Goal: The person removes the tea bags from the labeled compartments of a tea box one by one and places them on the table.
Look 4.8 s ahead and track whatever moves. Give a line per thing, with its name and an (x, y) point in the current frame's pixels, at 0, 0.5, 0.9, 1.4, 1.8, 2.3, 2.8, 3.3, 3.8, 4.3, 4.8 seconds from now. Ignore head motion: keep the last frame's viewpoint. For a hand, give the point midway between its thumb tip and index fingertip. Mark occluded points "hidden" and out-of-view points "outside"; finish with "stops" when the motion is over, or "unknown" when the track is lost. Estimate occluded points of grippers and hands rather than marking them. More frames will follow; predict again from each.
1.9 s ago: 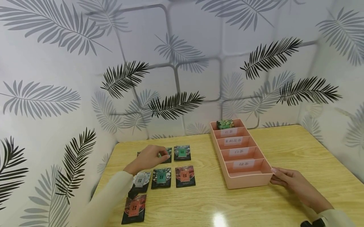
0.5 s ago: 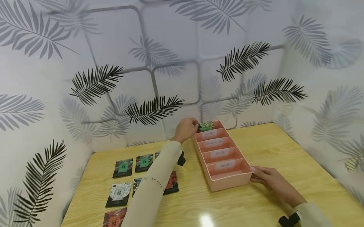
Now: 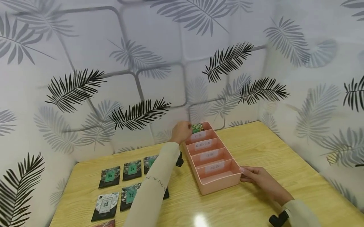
green and black tea bag: (197, 128) (196, 128) (196, 128) (196, 124) (192, 126) (184, 139) (174, 150) (165, 163) (151, 180) (140, 203) (129, 220)
left hand: (191, 129) (192, 128) (192, 129) (190, 122) (185, 121) (177, 131) (168, 142) (159, 154) (147, 168) (139, 185) (130, 197)

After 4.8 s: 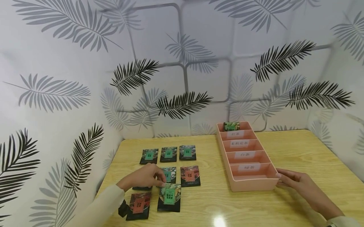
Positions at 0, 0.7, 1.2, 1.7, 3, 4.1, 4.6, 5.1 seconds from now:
left hand: (168, 179) (164, 183) (162, 184) (172, 164) (212, 125) (226, 125) (229, 128) (229, 128)

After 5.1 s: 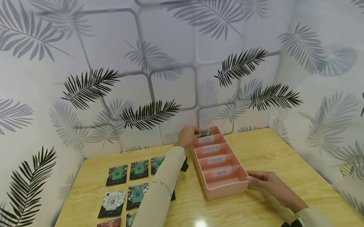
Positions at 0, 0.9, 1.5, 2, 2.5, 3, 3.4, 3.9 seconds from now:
green and black tea bag: (205, 132) (202, 130) (197, 133) (190, 144) (180, 160) (169, 179) (167, 197) (166, 211)
left hand: (200, 133) (196, 126) (190, 127) (183, 137) (174, 151) (162, 167) (161, 181) (160, 194)

